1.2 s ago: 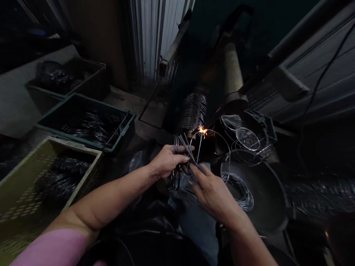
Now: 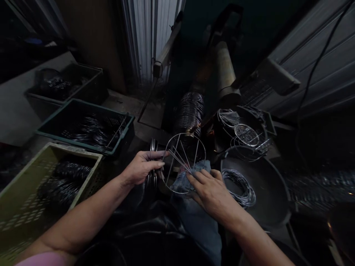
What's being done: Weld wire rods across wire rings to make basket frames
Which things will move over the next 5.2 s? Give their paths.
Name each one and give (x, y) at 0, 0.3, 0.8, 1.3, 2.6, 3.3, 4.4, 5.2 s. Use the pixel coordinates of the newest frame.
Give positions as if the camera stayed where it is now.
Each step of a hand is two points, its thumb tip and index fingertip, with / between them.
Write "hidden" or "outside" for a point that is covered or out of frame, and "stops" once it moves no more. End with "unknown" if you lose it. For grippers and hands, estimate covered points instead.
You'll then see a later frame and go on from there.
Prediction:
wire ring with cross rods: (184, 163) (186, 158) (186, 151) (187, 152) (181, 178) (191, 154) hidden (193, 156)
bunch of wire rings: (153, 163) (153, 159) (154, 155) (155, 159) (152, 160) (159, 151) hidden (171, 150)
bunch of straight wire rods: (181, 158) (182, 154) (183, 148) (184, 146) (199, 156) (207, 133) hidden hidden
left hand: (166, 164)/(169, 153) (167, 159)/(170, 149) (166, 153)/(169, 144) (168, 152)/(171, 144) (166, 169)/(169, 162) (174, 145)/(175, 138) unknown
right hand: (191, 190)/(185, 175) (194, 183)/(187, 169) (194, 176)/(187, 164) (197, 176)/(191, 163) (197, 167)/(196, 172) (199, 137)/(201, 140) unknown

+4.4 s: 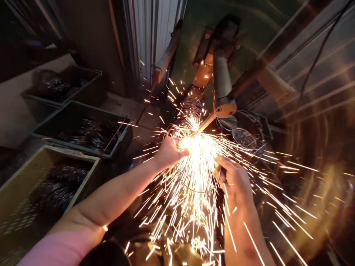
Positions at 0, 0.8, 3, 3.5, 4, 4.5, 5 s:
wire ring with cross rods: hidden hidden hidden hidden (170, 183) (190, 181) (198, 174)
bunch of wire rings: hidden (171, 155) hidden hidden hidden (160, 194) (165, 185)
bunch of straight wire rods: hidden hidden hidden hidden hidden (170, 173) (177, 164)

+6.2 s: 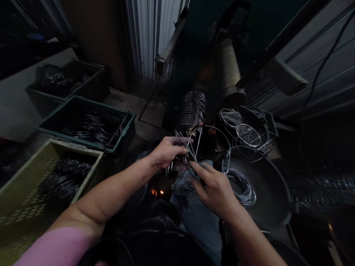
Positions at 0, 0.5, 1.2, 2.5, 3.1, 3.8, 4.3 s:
wire ring with cross rods: (209, 154) (185, 165) (188, 153) (189, 151) (175, 172) (189, 158) (194, 153)
bunch of wire rings: (173, 161) (152, 163) (156, 152) (156, 161) (146, 170) (157, 150) (160, 154)
bunch of straight wire rods: (186, 146) (182, 158) (183, 148) (188, 148) (175, 139) (205, 136) (208, 131)
left hand: (189, 152)/(193, 142) (167, 162)/(171, 150) (169, 151)/(172, 140) (167, 146)/(172, 141) (142, 153)/(162, 159) (171, 151)/(173, 142) (175, 145)/(176, 138)
right hand: (194, 178)/(189, 162) (190, 191)/(186, 175) (194, 179)/(189, 164) (200, 178)/(195, 165) (180, 159)/(179, 161) (200, 143)/(201, 146) (203, 136)/(205, 139)

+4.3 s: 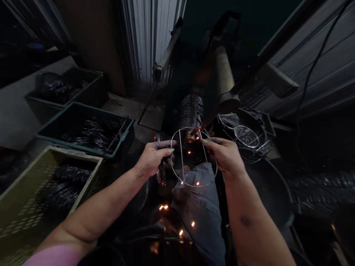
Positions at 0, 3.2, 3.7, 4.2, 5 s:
wire ring with cross rods: hidden hidden (199, 198) (182, 188) (190, 175)
bunch of wire rings: (160, 159) hidden hidden (159, 187) (159, 182)
bunch of straight wire rods: (207, 135) hidden (245, 183) (226, 177) (216, 165)

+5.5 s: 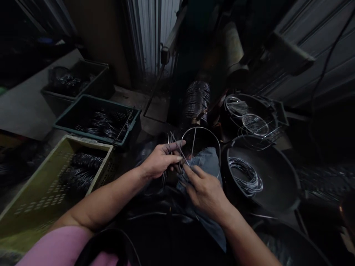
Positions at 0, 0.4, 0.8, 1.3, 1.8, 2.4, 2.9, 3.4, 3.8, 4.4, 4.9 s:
wire ring with cross rods: (200, 154) (210, 148) (215, 139) (214, 136) (193, 146) (189, 142) (192, 134) (192, 133) (195, 128) (190, 153) (196, 139)
bunch of wire rings: (167, 159) (175, 151) (181, 144) (179, 140) (163, 143) (159, 141) (163, 134) (162, 138) (160, 154) (161, 146) (165, 136)
bunch of straight wire rods: (179, 149) (187, 142) (191, 133) (190, 128) hidden hidden hidden hidden hidden hidden hidden
left hand: (183, 158)/(185, 143) (191, 150)/(194, 138) (196, 141)/(198, 130) (196, 137)/(200, 126) (175, 144)/(178, 134) (171, 140)/(175, 130) (174, 133)/(178, 124) (174, 132)/(177, 124) (157, 136)/(173, 143) (174, 150)/(176, 142) (180, 133)/(181, 127)
right hand: (188, 181)/(182, 165) (196, 171)/(190, 157) (199, 161)/(193, 149) (199, 156)/(193, 145) (202, 172)/(195, 158) (196, 165)/(190, 154) (200, 157)/(195, 147) (203, 156)/(197, 147) (169, 136)/(170, 137) (204, 141)/(202, 146) (206, 124)/(207, 129)

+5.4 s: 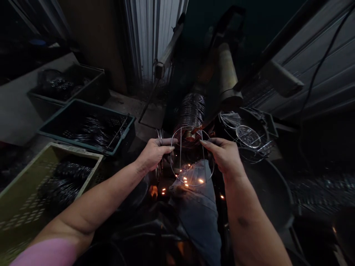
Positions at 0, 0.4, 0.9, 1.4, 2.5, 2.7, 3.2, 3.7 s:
wire ring with cross rods: (192, 156) (206, 159) (206, 158) hidden hidden hidden hidden hidden
plain wire ring: hidden hidden hidden hidden hidden hidden (170, 183) (198, 190)
bunch of wire rings: (160, 152) (175, 148) (167, 154) (148, 170) (167, 136) (166, 151) (155, 187) (165, 184)
left hand: (176, 149)/(178, 141) (190, 147)/(195, 141) (182, 142)/(176, 129) (162, 161)/(160, 145) (182, 125)/(170, 114) (166, 131)/(167, 128) (146, 162)/(162, 154) (178, 195)/(177, 184)
right hand: (202, 140)/(204, 145) (219, 146)/(220, 149) (220, 144)/(222, 146) (200, 146)/(204, 145) (199, 136)/(199, 132) (196, 151)/(196, 145) (188, 170)/(184, 164) (226, 191)/(220, 178)

